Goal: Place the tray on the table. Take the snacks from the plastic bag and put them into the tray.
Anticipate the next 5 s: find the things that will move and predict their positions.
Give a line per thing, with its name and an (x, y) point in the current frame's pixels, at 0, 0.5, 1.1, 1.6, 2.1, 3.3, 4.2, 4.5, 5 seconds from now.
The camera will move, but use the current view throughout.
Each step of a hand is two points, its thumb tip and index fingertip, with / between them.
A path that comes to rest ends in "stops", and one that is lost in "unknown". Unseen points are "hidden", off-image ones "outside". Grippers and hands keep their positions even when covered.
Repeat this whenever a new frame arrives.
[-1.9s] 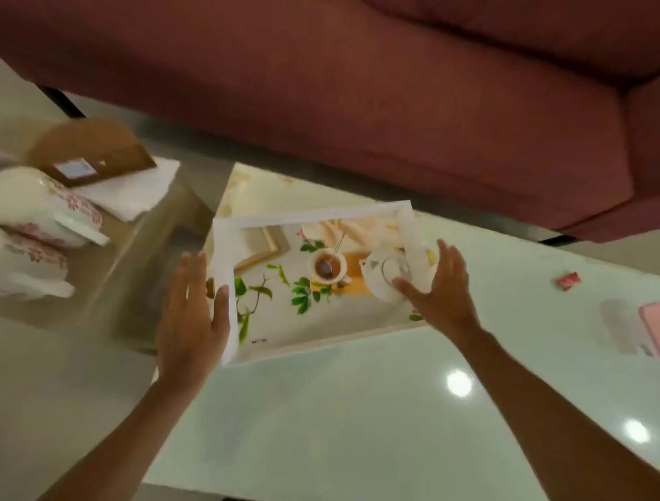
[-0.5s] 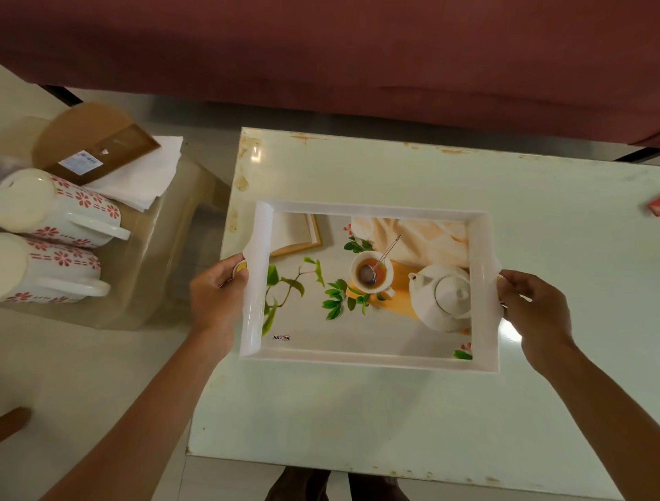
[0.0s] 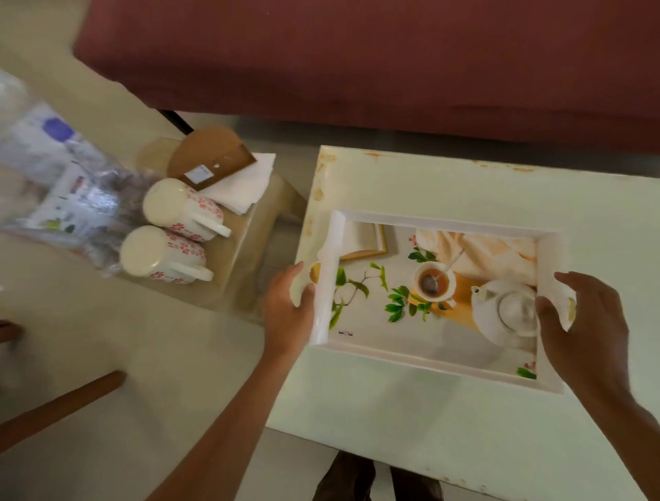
clear zip bag with blue seal: (62, 181) (62, 181) (62, 181) (45, 178) outside (521, 317) (484, 333) (431, 323) (480, 353)
left hand: (311, 284)/(302, 263) (212, 307)/(204, 276) outside outside outside (562, 293)/(557, 323) (486, 335)/(484, 374) (467, 347)/(456, 390) (483, 344)/(481, 345)
right hand: (543, 303)/(560, 276) (467, 328)/(473, 292) (198, 262)/(207, 226) (117, 267)/(122, 215) outside/(68, 186) (526, 377)/(556, 383) (535, 398)/(533, 436) (471, 412)/(503, 451) (522, 376)/(521, 379)

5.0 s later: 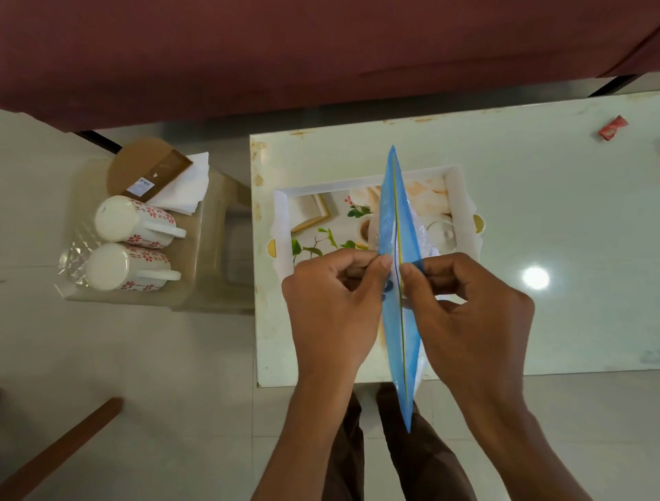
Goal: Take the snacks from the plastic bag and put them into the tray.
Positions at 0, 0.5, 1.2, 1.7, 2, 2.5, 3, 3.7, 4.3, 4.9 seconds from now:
clear zip bag with blue seal: (402, 269) (370, 261) (371, 254) (354, 253) (400, 311) (410, 299) (438, 278) (440, 269) (429, 279) (417, 260)
orange Kurkure snack packet: hidden hidden (351, 239) (421, 243) (485, 247) outside (513, 173) (464, 183) (467, 174) (467, 174)
orange Kurkure snack packet: hidden hidden (335, 228) (350, 249) (359, 261) (373, 280) (386, 261) (386, 254) (381, 258) hidden
orange Kurkure snack packet: hidden hidden (335, 274) (355, 290) (367, 301) (388, 318) (417, 300) (417, 286) (392, 282) hidden
orange Kurkure snack packet: hidden hidden (319, 264) (337, 282) (349, 293) (369, 312) (397, 293) (399, 282) (375, 279) hidden
pink snack packet: hidden hidden (380, 259) (396, 272) (406, 280) (422, 293) (447, 275) (447, 265) (425, 266) hidden
left hand: (384, 253)/(385, 255) (366, 239)/(362, 256) (253, 223)/(256, 228) (311, 250)/(319, 253) (323, 305)/(328, 312) (340, 288)/(343, 293) (345, 264)/(357, 268) (357, 251)/(356, 253) (349, 251)/(350, 257) (317, 258)/(332, 260)
right hand: (404, 262)/(409, 267) (387, 259)/(398, 282) (488, 229)/(485, 240) (385, 257)/(396, 245) (337, 279)/(362, 290) outside (524, 160)/(527, 151) (471, 167)/(482, 153) (547, 122)/(542, 116) (361, 244)/(360, 253)

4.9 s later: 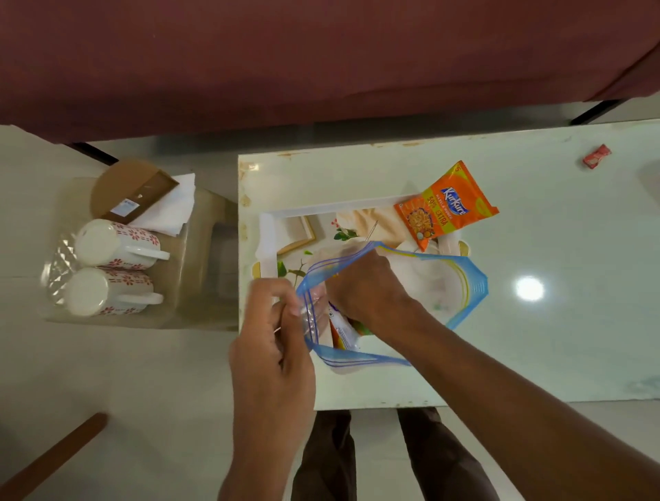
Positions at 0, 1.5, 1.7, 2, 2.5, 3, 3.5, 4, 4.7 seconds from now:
clear zip bag with blue seal: (390, 305) (325, 268) (332, 268) (353, 274) (366, 283) (386, 297) (313, 264) (291, 265) (293, 276)
orange Kurkure snack packet: hidden (500, 279) (459, 286) (457, 293) (464, 289) stops
orange Kurkure snack packet: hidden (319, 280) (327, 286) (348, 291) (343, 288) (346, 270) (349, 246) (471, 184) (413, 212)
orange Kurkure snack packet: hidden (302, 286) (313, 289) (337, 294) (342, 306) (317, 287) (294, 270) (268, 276) (279, 285)
pink snack packet: hidden (345, 248) (359, 252) (379, 259) (363, 247) (362, 253) (327, 252) (298, 252) (309, 262)
left hand: (289, 303)/(301, 307) (265, 315)/(223, 257) (284, 325)/(234, 272) (306, 332)/(277, 255) (334, 331)/(298, 256) (330, 348)/(317, 265) (278, 304)/(250, 224) (235, 313)/(208, 245) (244, 327)/(214, 265)
right hand: (342, 276)/(340, 285) (524, 258)/(515, 254) (477, 269)/(472, 270) (483, 282)/(493, 278) (362, 282)/(351, 272) (343, 299)/(343, 288) (365, 243)/(359, 224) (496, 167)/(503, 150) (447, 184)/(452, 167)

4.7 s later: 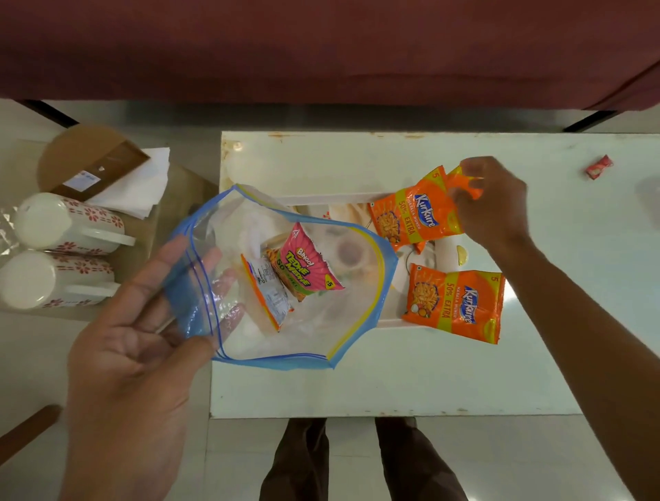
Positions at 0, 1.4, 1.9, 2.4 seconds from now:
clear zip bag with blue seal: (284, 279) (259, 277) (274, 275) (289, 274)
orange Kurkure snack packet: (266, 289) hidden (467, 296) (429, 296)
pink snack packet: (303, 263) (288, 274) (303, 275) (317, 275)
left hand: (222, 338)/(188, 263) (228, 337)/(182, 248) unknown

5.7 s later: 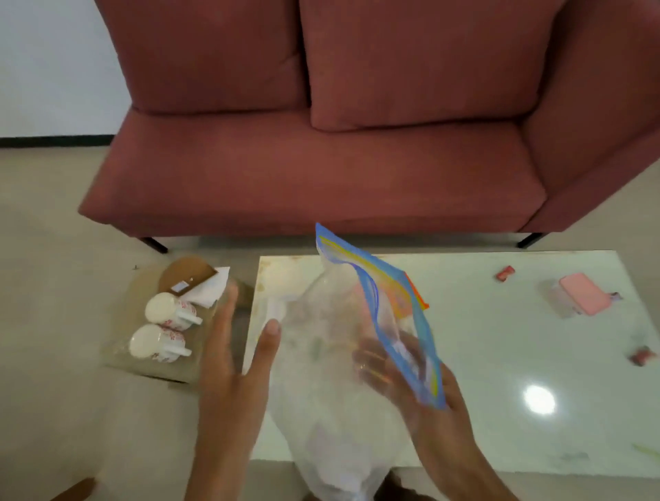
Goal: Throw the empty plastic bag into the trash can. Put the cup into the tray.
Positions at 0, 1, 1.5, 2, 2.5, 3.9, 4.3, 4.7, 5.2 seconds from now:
clear zip bag with blue seal: (351, 362) (580, 491) outside outside outside outside outside hidden hidden
left hand: (274, 315)/(237, 278) (601, 453)/(620, 444) outside outside outside outside (637, 418)/(615, 389) (510, 475)/(475, 446) outside/(330, 490)
right hand: (409, 364)/(388, 334) outside/(634, 434) outside outside outside outside outside (529, 447)/(518, 400) (390, 445)/(384, 400)

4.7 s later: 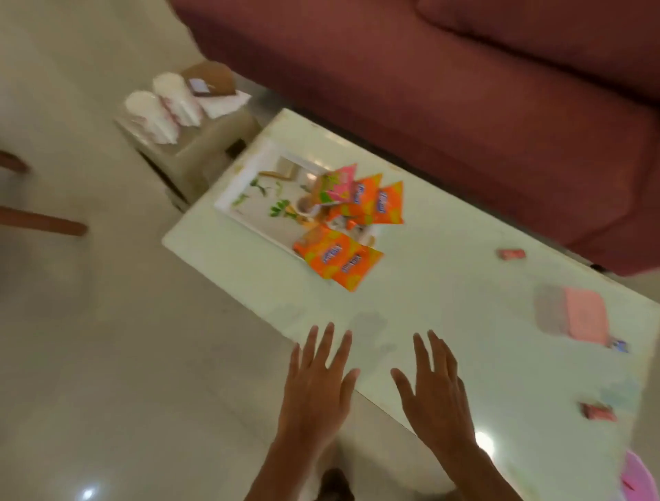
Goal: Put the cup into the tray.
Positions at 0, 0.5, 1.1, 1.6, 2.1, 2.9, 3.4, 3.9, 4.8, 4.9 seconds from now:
white mug with red flowers: (177, 99) (177, 99) (177, 99) (177, 99) (184, 99) (196, 82) (276, 157) (294, 166) (286, 149) (286, 149)
left hand: (354, 368)/(346, 338) (198, 303)/(197, 275) (135, 171)/(134, 159) (142, 67)/(149, 64) (168, 84)/(175, 88) (173, 64)/(182, 58) (260, 152)/(266, 147) (282, 164)/(282, 156) (253, 131)/(257, 136) (215, 119)/(220, 119)
right hand: (395, 370)/(419, 335) (272, 284)/(297, 257) (231, 192)/(249, 173) (173, 96)/(193, 82) (185, 108)/(195, 89) (202, 95)/(216, 74) (289, 165)/(290, 143) (313, 174)/(309, 154) (315, 157)/(321, 134) (289, 141)/(296, 122)

